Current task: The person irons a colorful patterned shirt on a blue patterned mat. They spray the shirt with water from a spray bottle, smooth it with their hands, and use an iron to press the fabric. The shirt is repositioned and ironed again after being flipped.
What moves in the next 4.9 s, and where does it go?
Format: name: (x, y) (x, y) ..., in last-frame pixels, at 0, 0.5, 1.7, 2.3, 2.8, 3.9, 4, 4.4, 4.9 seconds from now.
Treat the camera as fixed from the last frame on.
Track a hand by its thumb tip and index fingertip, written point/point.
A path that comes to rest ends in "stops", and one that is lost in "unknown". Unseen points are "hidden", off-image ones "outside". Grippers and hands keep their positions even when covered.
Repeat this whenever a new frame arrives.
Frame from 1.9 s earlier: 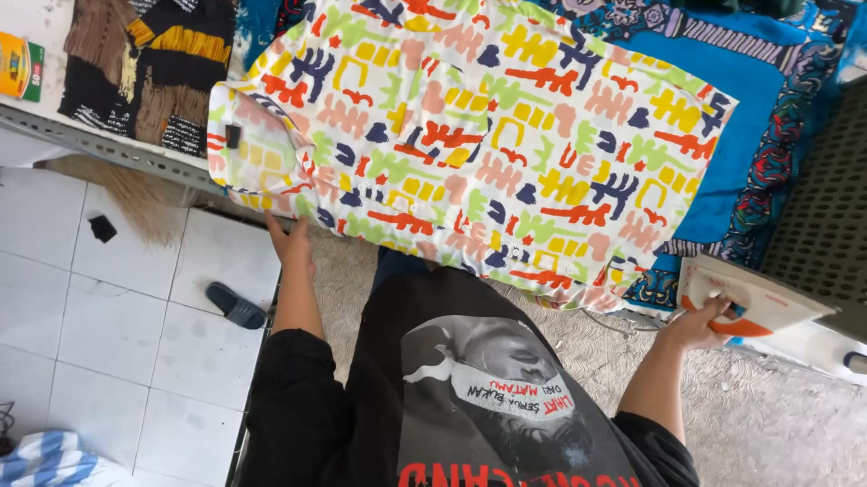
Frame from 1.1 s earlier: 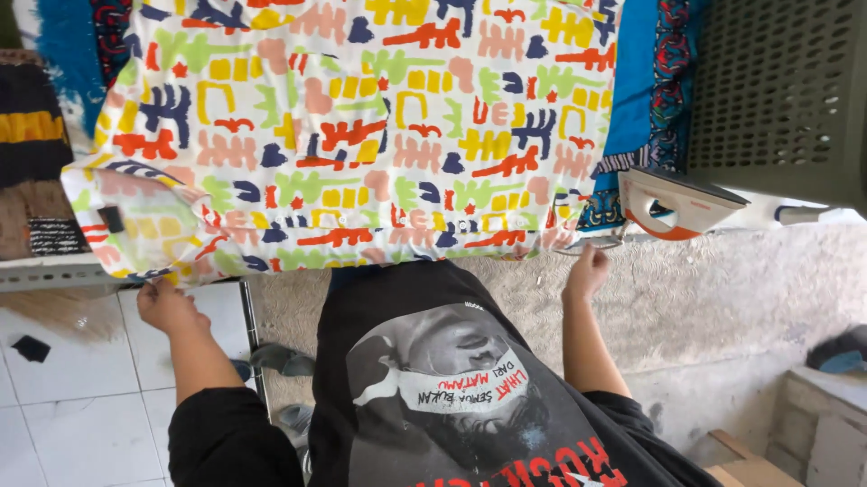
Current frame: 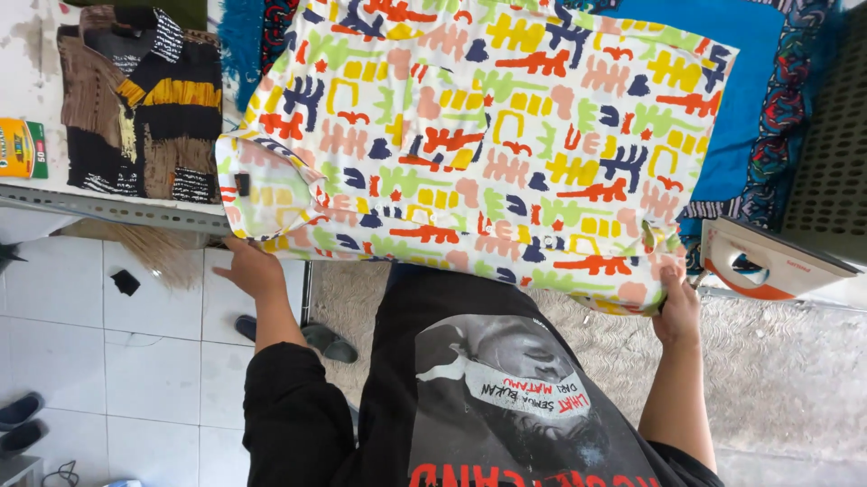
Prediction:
colorful patterned white shirt: (474, 149) (466, 144) (462, 137) (484, 142) (503, 195) (504, 194) (503, 196) (486, 187) (457, 191)
left hand: (250, 245)/(236, 242) (215, 243)/(217, 234) (225, 240)/(223, 238) (216, 146)/(219, 157) (225, 273)/(217, 272) (359, 166)/(342, 149) (377, 145)/(348, 126) (348, 124)/(336, 118) (328, 135)/(287, 117)
right hand: (670, 263)/(661, 264) (672, 262)/(668, 259) (666, 257)/(663, 251) (761, 189)/(746, 192) (772, 358)/(791, 326) (647, 303)/(652, 295) (648, 300)/(651, 293) (614, 241)/(628, 241) (611, 221)/(659, 201)

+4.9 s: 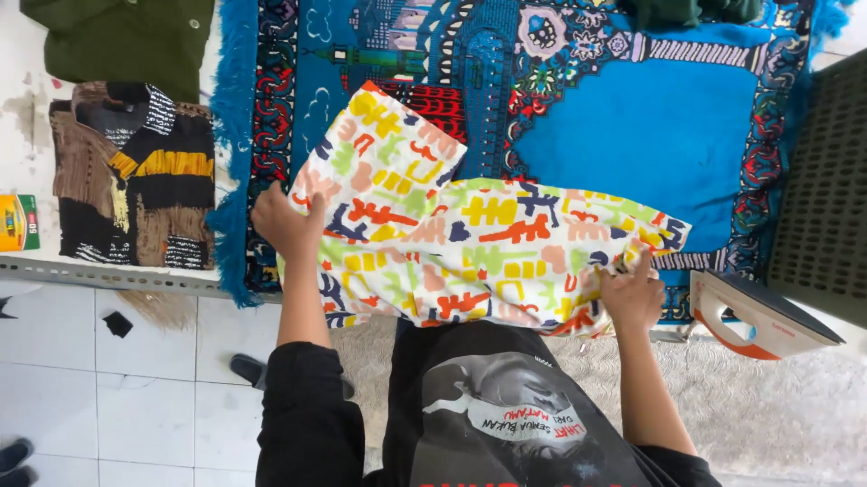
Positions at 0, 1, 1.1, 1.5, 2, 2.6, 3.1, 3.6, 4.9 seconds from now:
colorful patterned white shirt: (447, 243) (426, 211) (422, 209) (413, 202) (413, 202) (419, 202) (423, 208) (424, 217) (424, 217)
left hand: (318, 197)/(276, 181) (312, 54)/(302, 53) (313, 55)/(295, 45) (328, 71)/(318, 48) (345, 89)/(331, 55) (346, 87)/(329, 53) (345, 86)/(329, 53) (338, 92)/(329, 59) (330, 188)/(297, 170)
right hand: (600, 272)/(646, 252) (419, 91)/(408, 75) (426, 86)/(415, 73) (382, 98)/(375, 79) (413, 93)/(425, 65) (431, 82)/(436, 87) (420, 90)/(418, 84) (375, 104)/(383, 68) (320, 100)/(305, 77)

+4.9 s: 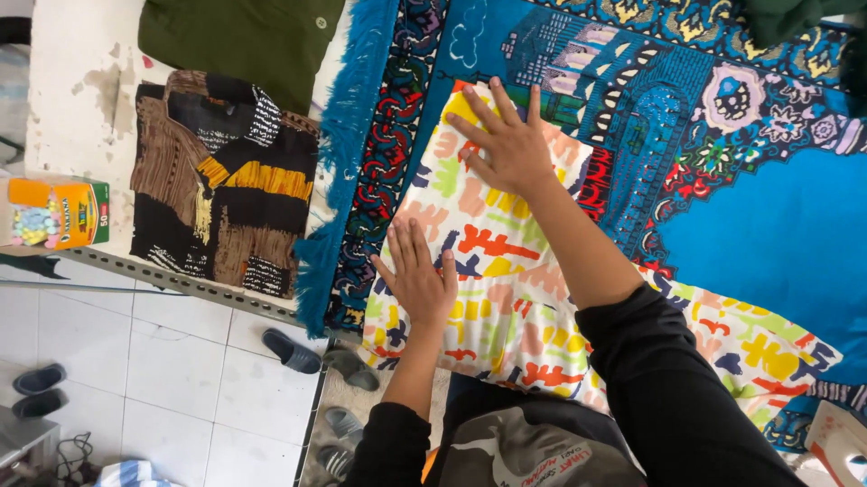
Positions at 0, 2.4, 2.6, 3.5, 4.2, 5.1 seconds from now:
colorful patterned white shirt: (535, 291) (561, 327) (553, 321) (543, 301) stops
white spray bottle: hidden outside outside (487, 465) (477, 449) (485, 449)
left hand: (448, 251)/(413, 221) (373, 313)/(370, 297) (380, 265)/(373, 253) (393, 235)/(391, 235) stops
right hand: (461, 149)/(445, 115) outside outside (470, 444)/(481, 440) (443, 434)/(459, 422) (462, 437)/(474, 427)

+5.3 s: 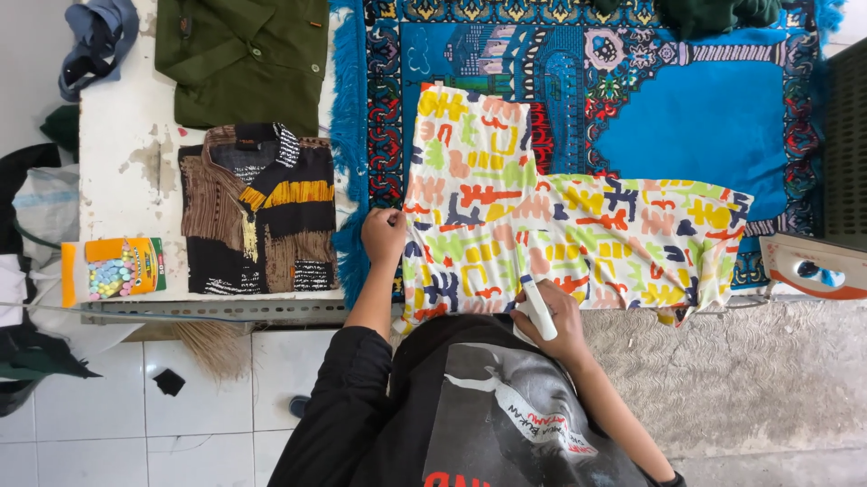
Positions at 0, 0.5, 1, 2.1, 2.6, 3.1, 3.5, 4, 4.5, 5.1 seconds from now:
white and orange iron: (817, 268) (817, 268) (817, 268) (817, 268) (817, 268) (824, 267) (703, 251) (465, 198) (464, 173) (468, 158)
white spray bottle: (535, 318) (541, 314) (554, 308) (764, 140) stops
left hand: (401, 215)/(399, 216) (402, 216)/(400, 216) (401, 216)/(400, 216) (461, 315)/(428, 301) (481, 313)/(452, 302) (473, 287)/(453, 274) (433, 240)/(418, 227) (409, 219)/(401, 224) (397, 221)/(398, 232) (401, 224)/(397, 210)
right hand: (515, 314)/(519, 302) (522, 301)/(528, 295) (539, 293)/(544, 286) (777, 110)/(817, 114) (722, 276)/(712, 281) (816, 272)/(825, 278) (726, 262)/(737, 270) (474, 214)/(482, 193) (466, 178)/(476, 160) (470, 164)/(475, 151)

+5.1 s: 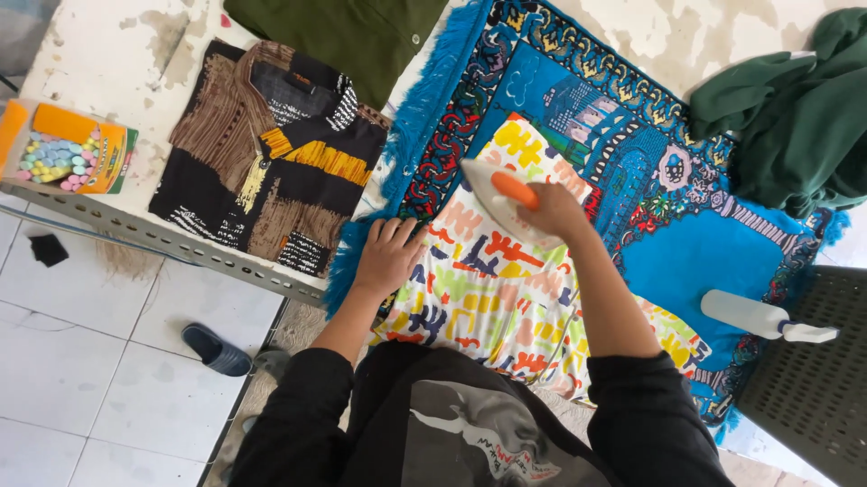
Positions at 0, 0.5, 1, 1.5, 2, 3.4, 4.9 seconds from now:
white and orange iron: (509, 198) (528, 148) (487, 242) (537, 153) (473, 231) (476, 245) (500, 255)
left hand: (426, 244)/(430, 228) (422, 253)/(429, 229) (421, 250)/(433, 225) (408, 288)/(427, 248) (404, 285)/(426, 254) stops
right hand: (516, 213)/(524, 200) (540, 160)/(556, 150) (491, 266)/(496, 254) (544, 157)/(553, 146) (478, 248)/(488, 230) (490, 261)/(495, 252) (491, 279)/(504, 275)

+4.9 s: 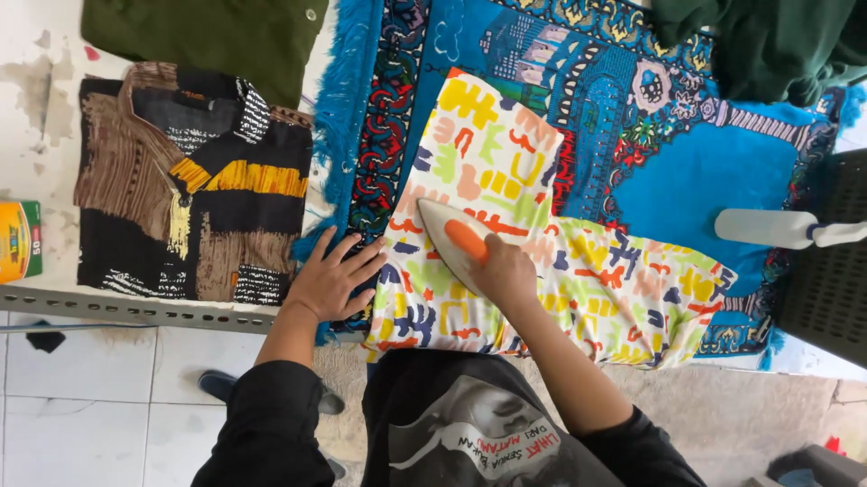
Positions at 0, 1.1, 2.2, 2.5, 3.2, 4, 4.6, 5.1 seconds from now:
white and orange iron: (461, 243) (549, 165) (464, 171) (470, 133) (473, 116) (484, 194) (539, 169) (494, 101)
right hand: (472, 265)/(486, 257) (568, 143)/(577, 158) (462, 173)/(482, 165) (471, 114)/(486, 110) (470, 91)/(476, 106) (487, 180)/(495, 191) (546, 146)/(546, 157) (494, 65)/(506, 90)

